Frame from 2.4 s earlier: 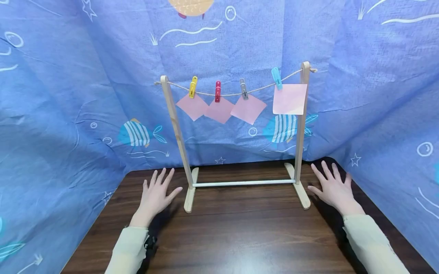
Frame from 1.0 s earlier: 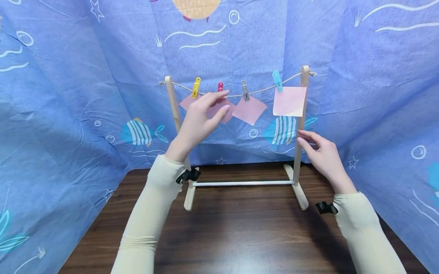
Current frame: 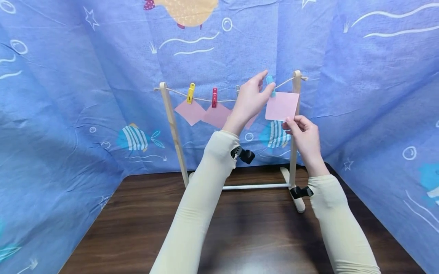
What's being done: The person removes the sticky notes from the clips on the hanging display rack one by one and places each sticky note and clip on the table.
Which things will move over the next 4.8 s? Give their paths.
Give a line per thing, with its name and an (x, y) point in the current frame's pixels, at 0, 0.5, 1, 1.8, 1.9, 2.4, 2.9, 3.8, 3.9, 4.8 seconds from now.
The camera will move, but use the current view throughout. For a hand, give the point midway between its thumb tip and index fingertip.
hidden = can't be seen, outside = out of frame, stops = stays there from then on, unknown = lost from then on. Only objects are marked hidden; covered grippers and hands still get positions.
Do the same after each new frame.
light blue clothespin: (270, 82) (273, 85) (274, 88) (269, 81) (269, 81) (227, 70) (150, 77) (148, 146) (151, 155) (162, 186)
pink sticky note: (282, 107) (280, 109) (280, 110) (279, 111) (279, 111) (290, 111) (308, 114) (319, 143) (318, 148) (309, 176)
left hand: (273, 74) (277, 78) (278, 78) (269, 68) (267, 68) (223, 57) (144, 63) (146, 144) (149, 151) (161, 186)
right hand: (288, 118) (284, 121) (284, 122) (283, 122) (283, 122) (294, 122) (309, 126) (324, 154) (324, 158) (320, 186)

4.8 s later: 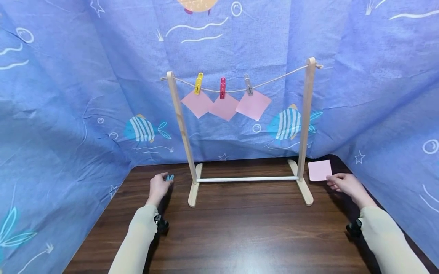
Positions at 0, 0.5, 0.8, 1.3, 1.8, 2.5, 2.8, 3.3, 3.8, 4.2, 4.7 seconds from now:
light blue clothespin: (169, 178) (169, 185) (170, 186) (169, 185) (169, 185) (166, 189) stops
pink sticky note: (320, 170) (317, 177) (316, 183) stops
left hand: (168, 177) (168, 185) (169, 186) (169, 185) (169, 185) (166, 155) (171, 139) (184, 110) (221, 85) (243, 78) (251, 74)
right hand: (331, 180) (330, 187) (330, 191) (329, 193) (330, 193) (322, 158) (306, 145) (280, 128) (269, 117) (265, 111) (262, 112)

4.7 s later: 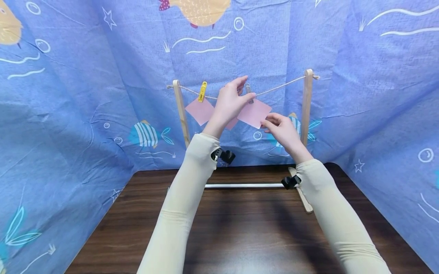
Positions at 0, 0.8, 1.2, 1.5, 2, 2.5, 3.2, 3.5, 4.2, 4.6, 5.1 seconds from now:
gray clothespin: (249, 91) (250, 96) (251, 94) (250, 92) (248, 87) (238, 83) (176, 79) (149, 84) (124, 111) (130, 131) (142, 158)
pink sticky note: (254, 113) (255, 115) (254, 116) (254, 116) (255, 117) (261, 116) (286, 115) (300, 115) (326, 124) (333, 136) (336, 154)
left hand: (252, 84) (252, 87) (252, 85) (253, 82) (250, 76) (237, 72) (172, 70) (147, 75) (124, 107) (128, 127) (141, 155)
right hand: (262, 119) (262, 121) (261, 121) (261, 122) (262, 122) (268, 122) (292, 121) (306, 122) (332, 131) (340, 144) (345, 163)

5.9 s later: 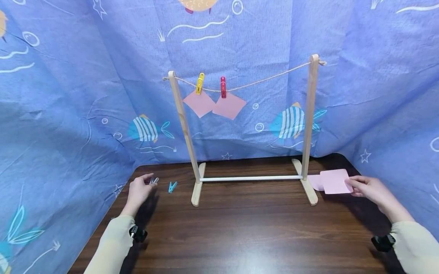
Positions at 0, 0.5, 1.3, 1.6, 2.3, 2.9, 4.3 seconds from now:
gray clothespin: (154, 182) (155, 189) (153, 194) (153, 196) stops
pink sticky note: (336, 181) (335, 194) (332, 201) stops
left hand: (152, 180) (153, 189) (152, 194) (152, 195) (152, 196) (151, 188) (166, 136)
right hand: (350, 183) (349, 192) (345, 200) (344, 200) (347, 199) (350, 191) (312, 128)

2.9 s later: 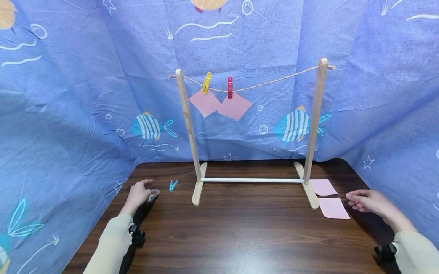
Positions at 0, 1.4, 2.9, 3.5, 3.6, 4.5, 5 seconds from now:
left hand: (153, 186) (170, 134) (226, 82) (234, 78) (235, 79) (233, 82) (233, 77)
right hand: (352, 197) (317, 132) (255, 108) (248, 106) stops

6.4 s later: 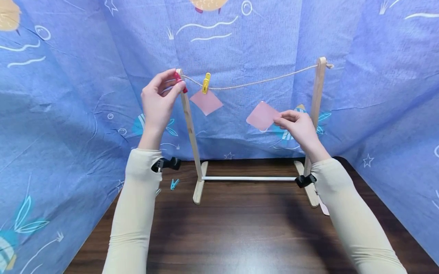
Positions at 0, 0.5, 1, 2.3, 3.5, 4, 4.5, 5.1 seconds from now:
red clothespin: (181, 82) (152, 104) (151, 136) (155, 178) (154, 181) stops
pink sticky note: (263, 116) (278, 125) (288, 140) (326, 196) (333, 225) stops
left hand: (179, 75) (151, 96) (149, 133) (153, 178) (151, 182) (151, 182) (152, 178) (150, 144)
right hand: (275, 117) (290, 127) (302, 141) (337, 194) (343, 220) (343, 218) (344, 210) (340, 165)

